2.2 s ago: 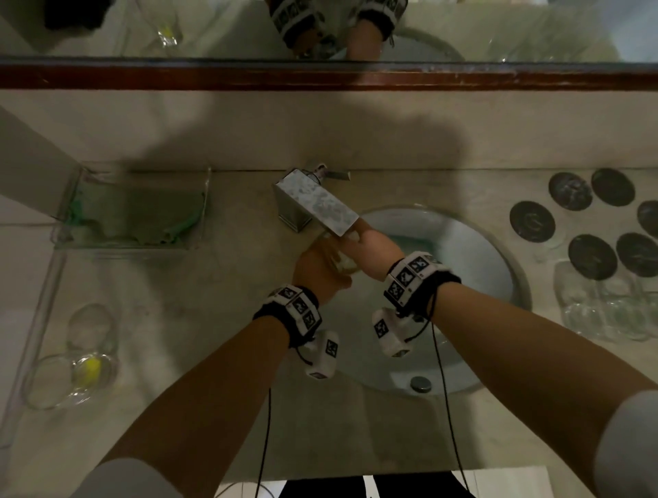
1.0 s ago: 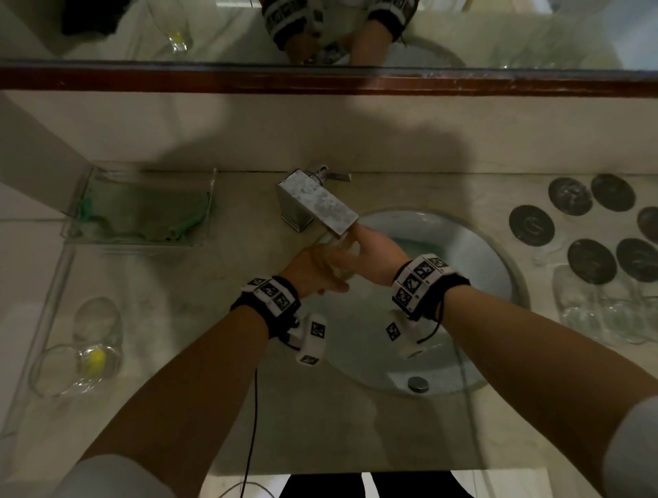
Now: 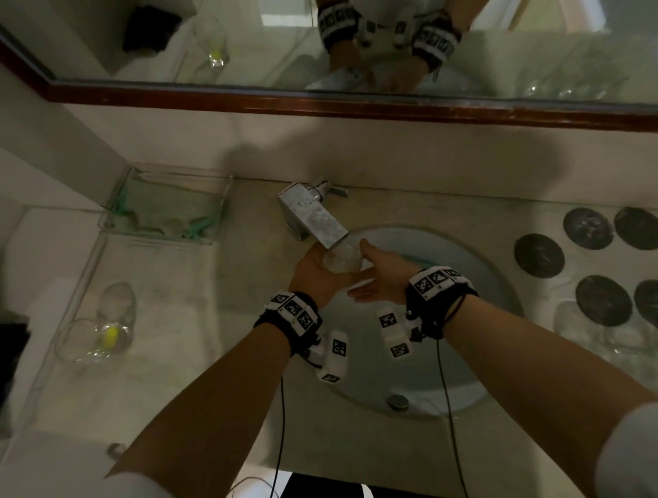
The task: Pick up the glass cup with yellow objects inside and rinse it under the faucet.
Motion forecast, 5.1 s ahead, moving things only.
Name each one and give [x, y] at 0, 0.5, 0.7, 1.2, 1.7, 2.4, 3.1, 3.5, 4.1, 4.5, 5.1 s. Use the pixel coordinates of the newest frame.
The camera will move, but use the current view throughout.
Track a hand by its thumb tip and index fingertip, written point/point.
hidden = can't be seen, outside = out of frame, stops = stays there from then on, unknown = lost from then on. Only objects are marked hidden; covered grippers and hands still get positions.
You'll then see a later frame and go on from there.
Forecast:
clear glass cup: [342, 258] [342, 254] [344, 252] [344, 259] [342, 259] [342, 254] [358, 274] [383, 277] [392, 278] [440, 288] outside
left hand: [366, 271]/[344, 248] [364, 264]/[354, 249] [362, 258]/[356, 252] [358, 261]/[349, 252] [355, 276]/[344, 260] [356, 275]/[330, 239] [376, 293]/[361, 260] [392, 297]/[376, 261] [393, 304]/[380, 255] [441, 312]/[441, 268] outside
right hand: [355, 241]/[347, 261] [349, 231]/[340, 249] [353, 230]/[343, 246] [343, 251]/[344, 231] [354, 242]/[347, 227] [355, 215]/[343, 187] [365, 258]/[364, 254] [388, 264]/[397, 263] [405, 264]/[415, 264] [470, 271]/[454, 277] outside

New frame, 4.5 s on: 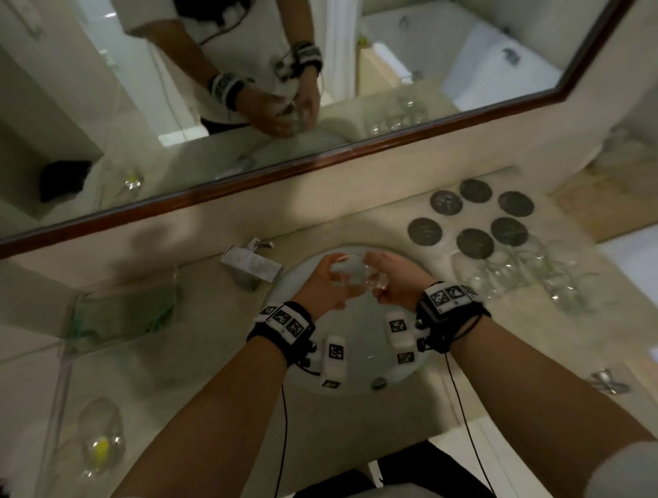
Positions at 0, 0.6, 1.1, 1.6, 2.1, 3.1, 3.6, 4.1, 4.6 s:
clear glass cup: [355, 272] [506, 283] [556, 309] [554, 304] [556, 302] hidden hidden hidden hidden
glass cup with yellow bits: [100, 455] [100, 455] [100, 455] [100, 455] [100, 455] [100, 455] [89, 450] [93, 449] [207, 356]
left hand: [362, 287]/[351, 259] [541, 312]/[511, 276] [584, 328]/[539, 289] [563, 321]/[537, 289] [556, 310]/[533, 286] [145, 377]/[132, 363] [117, 450]/[66, 441] [122, 441]/[104, 439] [231, 360]/[201, 342]
right hand: [366, 252]/[361, 262] [517, 281]/[509, 272] [572, 304]/[557, 299] [570, 305]/[558, 298] [575, 305]/[564, 284] [205, 342]/[206, 327] [118, 416]/[120, 402] [91, 440]/[86, 426] [218, 343]/[213, 333]

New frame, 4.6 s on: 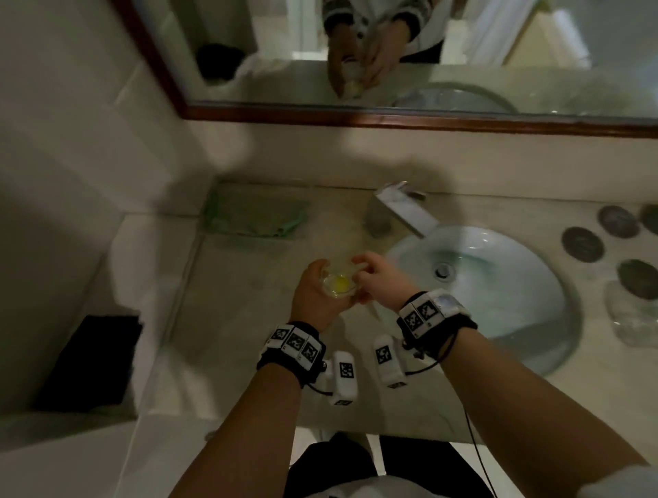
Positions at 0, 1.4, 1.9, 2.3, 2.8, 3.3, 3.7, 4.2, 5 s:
glass cup with yellow bits: [339, 282] [429, 242] [429, 240] [425, 243] [428, 243] [436, 249] [436, 253] stops
left hand: [366, 296]/[333, 267] [443, 259]/[411, 238] [444, 256]/[410, 237] [434, 263]/[408, 239] [435, 262]/[417, 239] [429, 267]/[418, 251] [432, 267]/[423, 256] [440, 261]/[428, 259] [431, 263]/[425, 266]
right hand: [358, 275]/[352, 263] [425, 194]/[406, 187] [422, 206]/[406, 189] [423, 201]/[405, 188] [426, 238]/[414, 244] [425, 244]/[418, 244] [425, 243]/[417, 244] [431, 246]/[422, 247] [426, 250]/[419, 250]

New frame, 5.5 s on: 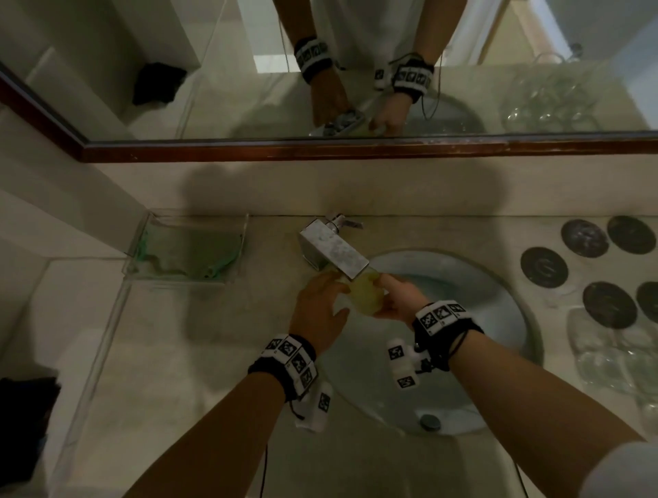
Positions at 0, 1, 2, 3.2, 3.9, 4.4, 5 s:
glass cup with yellow bits: [365, 294] [355, 295] [345, 299] [342, 294] [345, 294] [350, 287] [356, 280]
left hand: [347, 312]/[346, 292] [364, 326]/[366, 294] [347, 327]/[345, 316] [345, 312]/[342, 283] [351, 309]/[340, 280] [362, 308]/[351, 269] [369, 302]/[353, 273]
right hand: [373, 280]/[369, 283] [348, 297]/[357, 268] [336, 297]/[343, 271] [330, 275]/[337, 257] [340, 276]/[345, 260] [359, 287]/[358, 273] [370, 261]/[358, 279]

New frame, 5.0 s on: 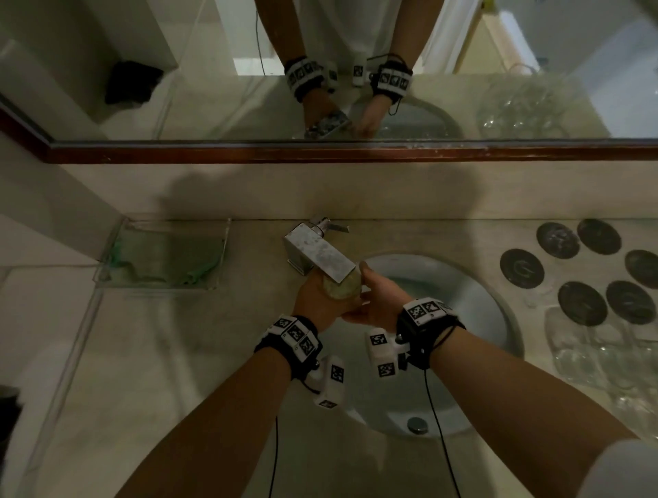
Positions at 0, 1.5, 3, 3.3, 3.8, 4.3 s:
glass cup with yellow bits: [342, 283] [342, 286] [379, 311] [416, 318] [440, 270] [430, 299]
left hand: [356, 305]/[339, 277] [364, 309]/[342, 276] [386, 333]/[371, 296] [422, 339]/[412, 293] [440, 288]/[432, 248] [423, 312]/[415, 274]
right hand: [357, 264]/[345, 282] [348, 275]/[346, 261] [402, 305]/[391, 278] [425, 303]/[416, 299] [463, 260]/[467, 265] [452, 285]/[462, 288]

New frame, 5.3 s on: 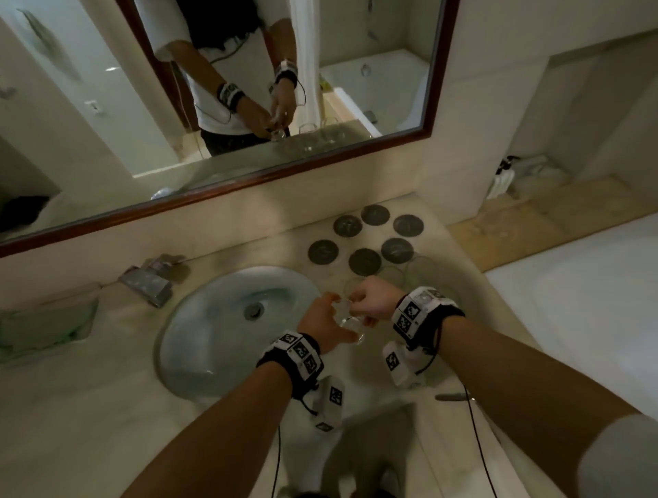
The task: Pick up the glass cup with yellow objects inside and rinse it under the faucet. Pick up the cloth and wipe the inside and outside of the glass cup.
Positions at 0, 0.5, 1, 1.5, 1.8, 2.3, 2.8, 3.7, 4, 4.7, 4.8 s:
glass cup with yellow bits: [349, 317] [366, 329] [370, 324] [362, 324] hidden hidden hidden hidden hidden hidden hidden
green cloth: [43, 329] [43, 329] [43, 329] [43, 329] [43, 329] [43, 329] [43, 329] [47, 334] [30, 326] [70, 296] [96, 285]
left hand: [359, 337]/[340, 299] [376, 350]/[354, 313] [380, 347]/[359, 310] [372, 335]/[350, 307] [296, 304]/[294, 298] [113, 336]/[121, 340] outside/[7, 359] outside/[7, 347] outside/[4, 302] [31, 291]/[33, 279] [56, 283]/[60, 270]
right hand: [353, 311]/[358, 315] [375, 320]/[373, 321] [380, 314]/[377, 317] [369, 307]/[373, 315] [310, 282]/[314, 291] [143, 302]/[146, 313] [53, 325]/[59, 326] [36, 318]/[41, 323] outside [1, 280]/[8, 275] [34, 274]/[35, 267]

